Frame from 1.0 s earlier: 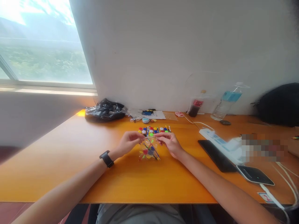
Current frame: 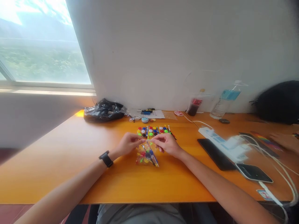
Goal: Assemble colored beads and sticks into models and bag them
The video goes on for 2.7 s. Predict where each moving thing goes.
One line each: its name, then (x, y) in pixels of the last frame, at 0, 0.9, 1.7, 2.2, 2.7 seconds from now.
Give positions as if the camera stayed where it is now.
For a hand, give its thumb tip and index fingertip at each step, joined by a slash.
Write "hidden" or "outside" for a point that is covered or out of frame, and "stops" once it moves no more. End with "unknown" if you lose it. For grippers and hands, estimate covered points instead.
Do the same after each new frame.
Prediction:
clear bag of colorful models: (147, 154) (150, 152) (158, 124) (161, 115) hidden
right hand: (152, 140)/(152, 143) (174, 121)/(168, 117) (177, 115)/(175, 111) (185, 121)/(185, 115) (175, 121)/(178, 120)

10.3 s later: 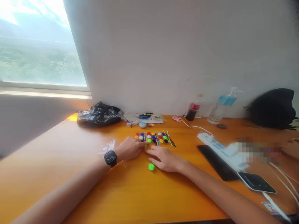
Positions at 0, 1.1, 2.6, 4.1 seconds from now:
green round bead: (151, 167) (151, 167) (151, 167) (150, 161)
green stick: (145, 143) (158, 154) (149, 153) (149, 157)
left hand: (141, 147)/(146, 146) (144, 160)/(150, 155) (147, 155)/(150, 150) (145, 159)/(147, 162)
right hand: (150, 159)/(147, 157) (157, 152)/(159, 154) (152, 154)/(148, 156) (150, 158)/(151, 158)

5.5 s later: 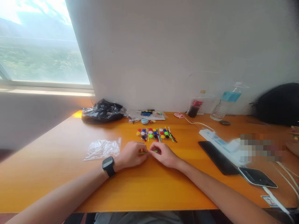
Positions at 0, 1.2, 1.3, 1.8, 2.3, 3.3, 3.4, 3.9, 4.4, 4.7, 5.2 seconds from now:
clear plastic bag: (104, 149) (104, 149) (104, 149) (104, 149) (104, 149) (107, 150) (107, 150) (106, 149) (107, 147) (111, 150) (126, 160)
green round bead: hidden (148, 153) (148, 154) (147, 153) (147, 153) (147, 153) (147, 153) (147, 153) (150, 154) (151, 154) (158, 154)
green stick: (149, 152) (148, 153) (148, 154) (148, 153) (148, 153) (148, 153) (148, 153) (148, 153) (145, 154) (149, 155) (157, 154)
left hand: (147, 154)/(145, 156) (146, 153)/(149, 147) (144, 151)/(148, 146) (141, 143)/(146, 141) (128, 129)/(126, 131) (125, 146)/(118, 149) (125, 146)/(119, 149) (126, 142)/(122, 141) (126, 142)/(124, 144) (130, 143)/(126, 143) (147, 164)/(140, 152)
right hand: (150, 152)/(151, 153) (157, 139)/(156, 142) (157, 140)/(156, 144) (160, 137)/(160, 145) (157, 140)/(158, 147) (154, 145)/(156, 151) (154, 146)/(155, 153) (153, 149)/(155, 156) (150, 159)/(143, 156) (152, 157)/(150, 157) (147, 157)/(145, 151)

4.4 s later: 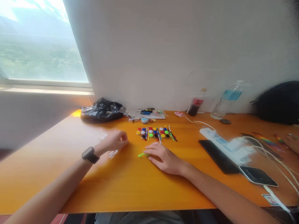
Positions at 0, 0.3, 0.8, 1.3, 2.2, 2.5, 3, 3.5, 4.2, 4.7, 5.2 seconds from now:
clear plastic bag: (107, 147) (111, 150) (126, 160) (133, 164) (140, 165) (141, 167) (140, 165) (139, 164) (138, 163) (137, 161) (135, 160)
green round bead: (150, 153) (152, 153) (159, 153) (160, 161) (152, 152) (154, 158) (159, 163) (149, 160) (143, 166) (141, 166) (137, 163)
green stick: (145, 154) (150, 155) (158, 153) (159, 161) (150, 149) (151, 157) (157, 164) (148, 161) (144, 165) (142, 164) (139, 163)
left hand: (126, 141)/(124, 143) (130, 142)/(126, 142) (147, 163)/(140, 151) (146, 157)/(147, 157) (154, 180)/(151, 164) (153, 189)/(157, 158) (152, 183)/(153, 162) (151, 183)/(152, 160) (146, 183)/(154, 152) (146, 182)/(154, 152) (144, 171)/(154, 147)
right hand: (151, 158)/(144, 155) (153, 156)/(150, 156) (147, 157)/(146, 150) (155, 164)/(152, 167) (151, 154)/(149, 160) (153, 160)/(149, 159) (161, 166)/(157, 167) (154, 163)/(153, 163) (154, 168)/(156, 164) (149, 164)/(152, 164) (146, 163)/(146, 164)

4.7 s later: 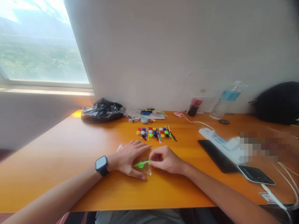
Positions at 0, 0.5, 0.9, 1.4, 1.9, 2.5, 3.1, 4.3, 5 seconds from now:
clear plastic bag: (136, 161) (135, 159) (135, 159) (135, 160) (138, 156) (136, 137) (121, 130) (114, 133) (114, 133)
green round bead: (141, 165) (137, 162) (137, 163) (137, 163) (137, 158) (136, 142) (117, 133) (113, 133) (113, 133)
green stick: (142, 164) (139, 162) (139, 162) (138, 162) (138, 157) (137, 141) (118, 132) (113, 133) (113, 133)
left hand: (146, 181)/(153, 152) (144, 170)/(154, 146) (144, 170)/(155, 147) (148, 177)/(156, 145) (146, 169)/(151, 136) (136, 143)/(145, 127) (123, 137)/(124, 120) (142, 132)/(146, 131) (142, 132)/(145, 131)
right hand: (149, 163)/(151, 163) (146, 162)/(146, 163) (147, 162)/(145, 162) (149, 161)/(148, 165) (154, 151)/(149, 152) (162, 147)/(163, 134) (151, 155)/(147, 149) (148, 137)/(147, 137) (147, 136)/(147, 138)

